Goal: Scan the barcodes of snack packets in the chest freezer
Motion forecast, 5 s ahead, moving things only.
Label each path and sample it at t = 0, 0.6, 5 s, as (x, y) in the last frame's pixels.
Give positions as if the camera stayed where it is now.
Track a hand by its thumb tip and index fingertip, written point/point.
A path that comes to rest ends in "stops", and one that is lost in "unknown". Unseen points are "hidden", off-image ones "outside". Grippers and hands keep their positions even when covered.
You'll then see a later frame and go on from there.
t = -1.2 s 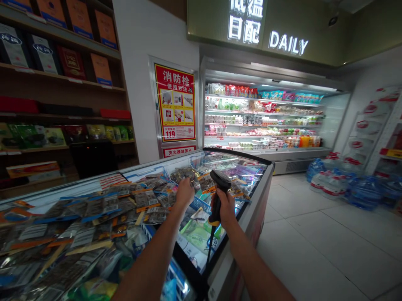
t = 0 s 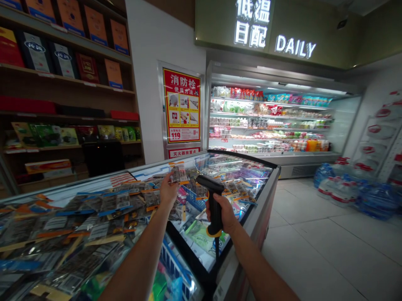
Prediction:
black and yellow barcode scanner: (214, 201) (228, 193) (231, 194)
clear snack packet with orange edge: (178, 173) (195, 183) hidden
left hand: (177, 184)/(174, 172) (191, 191)/(192, 181) unknown
right hand: (214, 194)/(207, 197) (229, 189)/(223, 195) (232, 190)/(225, 196)

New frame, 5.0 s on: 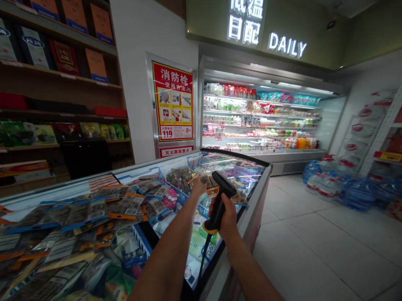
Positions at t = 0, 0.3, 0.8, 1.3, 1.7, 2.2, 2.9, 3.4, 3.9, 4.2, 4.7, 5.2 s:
black and yellow barcode scanner: (220, 198) (220, 198) (216, 201) (215, 200) (215, 201) (216, 201) (209, 206) (207, 210) (218, 202) (219, 202) (216, 202) (215, 203)
clear snack packet with blue edge: hidden hidden hidden hidden hidden (148, 189) (166, 181) (164, 175) (192, 184) (200, 186) hidden hidden
right hand: (222, 194)/(215, 201) (222, 194)/(215, 200) (218, 196)/(212, 200) (217, 196)/(209, 201) (217, 197)/(209, 198) (217, 197)/(211, 196) (212, 198)/(202, 200) (209, 199)/(201, 203) (221, 194)/(215, 198) (221, 194)/(214, 198) (219, 195)/(213, 197) (217, 196)/(211, 199)

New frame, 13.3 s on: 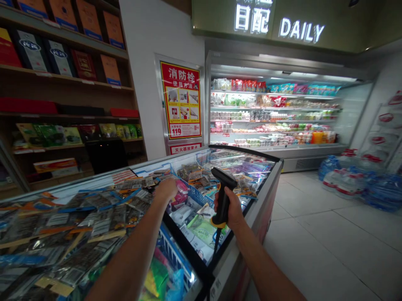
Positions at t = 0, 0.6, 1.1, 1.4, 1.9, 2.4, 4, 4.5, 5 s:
black and yellow barcode scanner: (223, 193) (222, 195) (220, 195) (216, 199) (214, 201) (214, 202) (222, 193) (206, 199) (205, 201)
clear snack packet with yellow edge: hidden (171, 201) (179, 182) (181, 183) (183, 182) (186, 182) hidden hidden hidden
blue-edged brown snack packet: hidden hidden hidden hidden hidden hidden hidden (163, 206) (170, 181)
left hand: (177, 190)/(178, 188) (172, 200)/(177, 198) (174, 176)/(173, 176) (178, 177)/(178, 175) (178, 176)/(177, 172) (181, 178)/(180, 171) (173, 184)/(174, 180) (160, 195)/(157, 192) (164, 183)/(160, 184)
right hand: (225, 187)/(219, 188) (223, 188)/(216, 191) (221, 189)/(214, 191) (217, 191)/(211, 199) (214, 193)/(207, 197) (213, 193)/(207, 199) (223, 187)/(217, 195) (205, 190)/(201, 196) (206, 189)/(200, 195)

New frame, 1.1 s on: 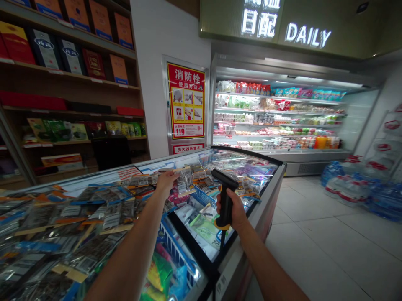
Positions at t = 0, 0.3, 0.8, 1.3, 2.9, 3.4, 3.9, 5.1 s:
black and yellow barcode scanner: (225, 195) (221, 198) (219, 200) (219, 201) (227, 193) (211, 198) stops
blue-edged brown snack packet: hidden hidden hidden hidden hidden (168, 204) (176, 179) (178, 181)
left hand: (180, 174)/(178, 175) (183, 175)/(183, 174) (183, 175)/(182, 171) (186, 177)/(185, 170) (178, 183)/(179, 178) (165, 193)/(162, 190) (170, 181)/(166, 181) (175, 183)/(172, 181)
right hand: (227, 189)/(219, 191) (223, 191)/(216, 198) (220, 192)/(212, 196) (219, 193)/(213, 198) (228, 187)/(222, 195) (211, 189)/(206, 194) stops

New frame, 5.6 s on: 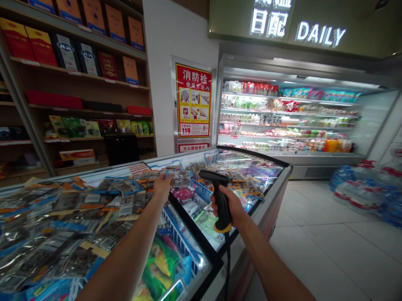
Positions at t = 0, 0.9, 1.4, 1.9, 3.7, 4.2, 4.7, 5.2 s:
black and yellow barcode scanner: (220, 196) (223, 192) (236, 186) (250, 190) (223, 195) (220, 199) (227, 192) (232, 184)
blue-edged brown snack packet: (180, 177) (181, 182) (183, 183) (205, 174) hidden hidden hidden hidden
left hand: (174, 174)/(173, 174) (176, 176)/(175, 177) (176, 179)/(177, 177) (205, 177)/(202, 173) (184, 180)/(184, 176) stops
right hand: (219, 185)/(213, 192) (219, 194)/(224, 204) (232, 180)/(231, 190) (249, 181)/(245, 188) (224, 183)/(217, 188) (220, 188)/(214, 194) (227, 182)/(220, 186) (233, 176)/(229, 182)

